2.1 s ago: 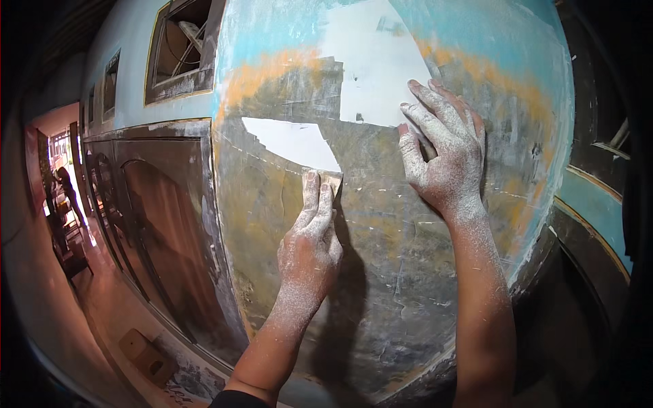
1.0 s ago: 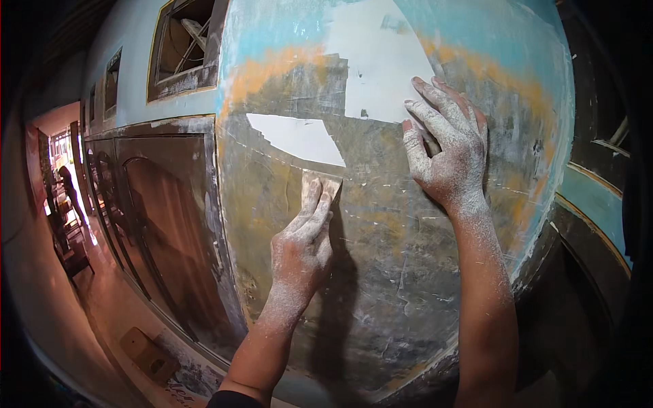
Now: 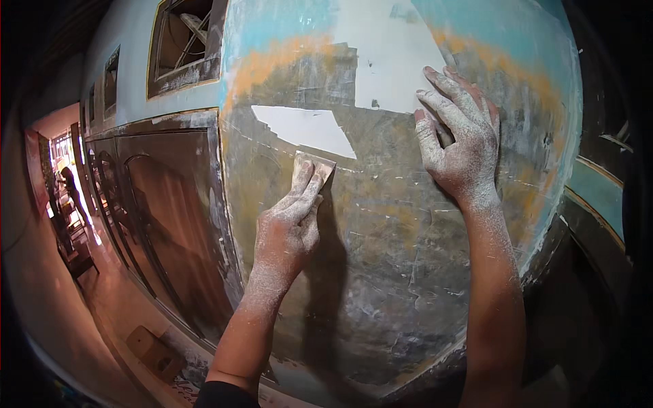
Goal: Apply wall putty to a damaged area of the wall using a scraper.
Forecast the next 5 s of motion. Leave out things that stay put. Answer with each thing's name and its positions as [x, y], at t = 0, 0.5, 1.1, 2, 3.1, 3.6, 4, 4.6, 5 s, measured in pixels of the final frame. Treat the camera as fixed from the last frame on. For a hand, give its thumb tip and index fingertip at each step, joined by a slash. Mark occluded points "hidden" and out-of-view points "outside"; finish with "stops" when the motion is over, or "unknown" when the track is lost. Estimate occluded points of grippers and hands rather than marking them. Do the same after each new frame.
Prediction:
metal putty scraper with wooden handle: [311, 173] [303, 171] [295, 162] [280, 157] [270, 137] [249, 132] [265, 129] [278, 128] [284, 131]
left hand: [310, 201]/[317, 169] [301, 198]/[310, 169] [293, 197]/[305, 161] [278, 184]/[290, 154] [254, 167]/[271, 144] [235, 152]/[256, 135] [237, 153]/[264, 134] [240, 159]/[283, 134] [257, 156]/[289, 140]
right hand: [424, 114]/[422, 95] [426, 115]/[424, 97] [434, 124]/[432, 102] [438, 125]/[433, 102] [439, 127]/[435, 105] [440, 128]/[437, 106] unknown

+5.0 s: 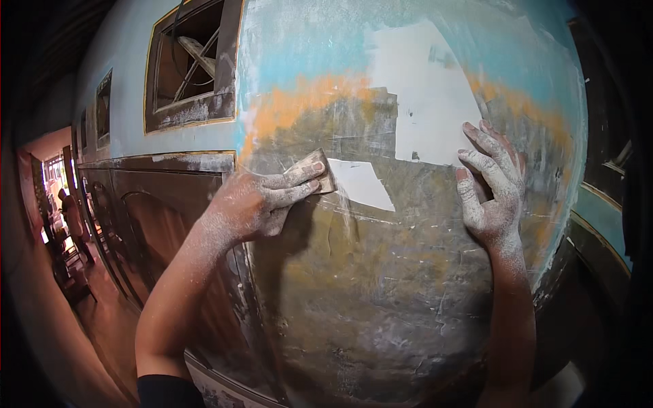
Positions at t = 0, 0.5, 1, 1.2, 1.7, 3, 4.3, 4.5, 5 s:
metal putty scraper with wooden handle: [310, 175] [329, 193] [334, 198] [337, 206] [346, 229] [368, 200] [342, 184] [338, 190] [329, 163]
left hand: [281, 202]/[317, 186] [318, 236]/[339, 198] [333, 230]/[342, 195] [340, 239]/[346, 207] [354, 255]/[355, 224] [377, 239]/[375, 201] [353, 216]/[349, 180] [346, 218]/[341, 184] [335, 195]/[332, 165]

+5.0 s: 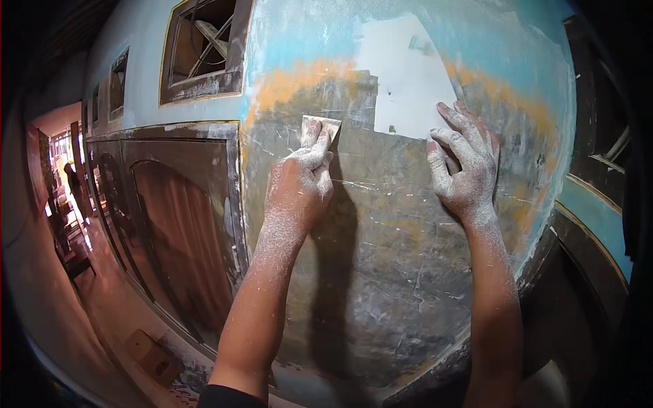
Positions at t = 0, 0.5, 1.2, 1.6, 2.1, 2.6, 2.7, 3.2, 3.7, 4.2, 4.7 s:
metal putty scraper with wooden handle: [318, 136] [320, 207] [492, 200] [474, 191] [471, 174] [472, 169] [471, 171] [474, 168] [480, 164] [484, 158] [488, 154]
left hand: [321, 164]/[321, 138] [312, 187]/[317, 172] [258, 125]/[282, 108] [273, 58]/[272, 43] [295, 101]/[295, 80] [295, 105]/[295, 82] [295, 105]/[294, 83] [296, 108]/[295, 84] stops
right hand: [434, 143]/[436, 133] [352, 229]/[357, 208] [480, 234]/[488, 193] [477, 228]/[476, 177] [472, 216]/[466, 159] [480, 213]/[466, 155] [480, 212]/[465, 157] [486, 206]/[465, 154] [495, 196]/[467, 153] [507, 189]/[472, 156] [504, 183]/[473, 151]

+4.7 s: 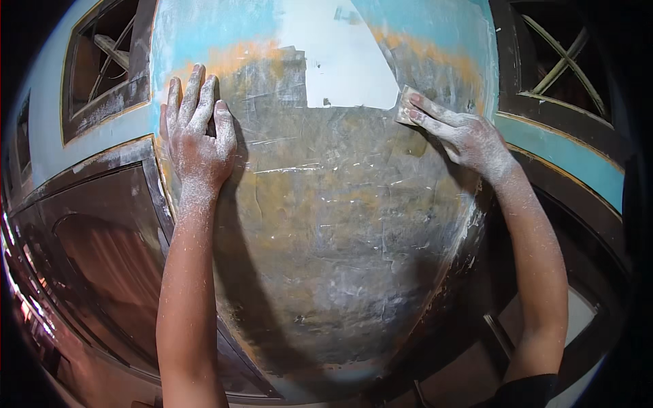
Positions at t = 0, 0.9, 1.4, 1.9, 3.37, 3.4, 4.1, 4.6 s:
metal putty scraper with wooden handle: [417, 110] [399, 127] [392, 126] [381, 126] [356, 125] [357, 125] [350, 121] [344, 120]
right hand: [437, 133]/[403, 110] [403, 169]/[392, 115] [388, 163]/[386, 117] [355, 162]/[374, 110] [339, 170]/[360, 111] [340, 172]/[359, 112] [341, 173]/[349, 115] [329, 170]/[343, 112]

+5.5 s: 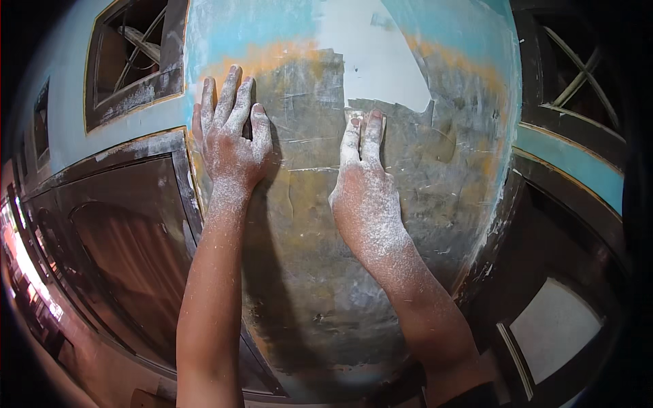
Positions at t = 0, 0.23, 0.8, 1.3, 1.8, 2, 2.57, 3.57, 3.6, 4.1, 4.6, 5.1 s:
metal putty scraper with wooden handle: [363, 128] [362, 126] [375, 135] [445, 132] [452, 110] [451, 106] [444, 99] [434, 81] [432, 78] [428, 70] [423, 66] [418, 60]
right hand: [348, 172]/[363, 116] [345, 163]/[360, 109] [371, 182]/[374, 120] [448, 155]/[438, 121] [461, 137]/[447, 103] [461, 136]/[445, 101] [458, 132]/[440, 94] [449, 114]/[428, 75] [449, 114]/[427, 74] [442, 104]/[423, 72] [438, 102]/[425, 82] [434, 91]/[427, 85]

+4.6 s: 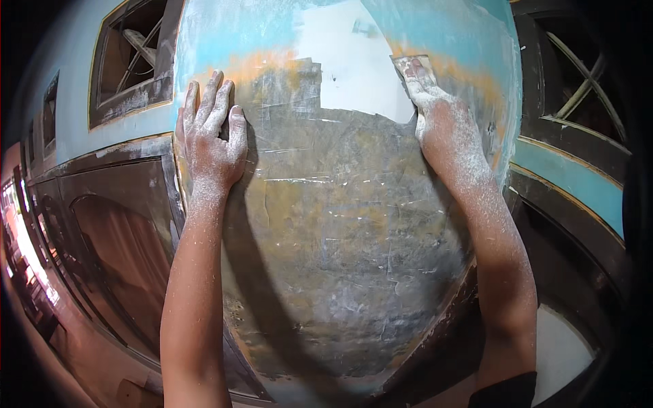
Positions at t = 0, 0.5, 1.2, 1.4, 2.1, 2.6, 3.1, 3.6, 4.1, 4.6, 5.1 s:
metal putty scraper with wooden handle: [416, 75] [410, 69] [410, 53] [401, 53] [392, 38] [389, 17] [398, 34] [403, 47] [393, 30] [389, 31] [383, 13]
right hand: [430, 113]/[418, 93] [425, 102]/[420, 96] [421, 84]/[413, 78] [421, 81]/[413, 77] [406, 55]/[398, 50] [404, 42]/[398, 38] [417, 55]/[405, 48] [423, 70]/[401, 52] [415, 62]/[398, 47] [404, 56]/[400, 48] [398, 39]/[387, 29]

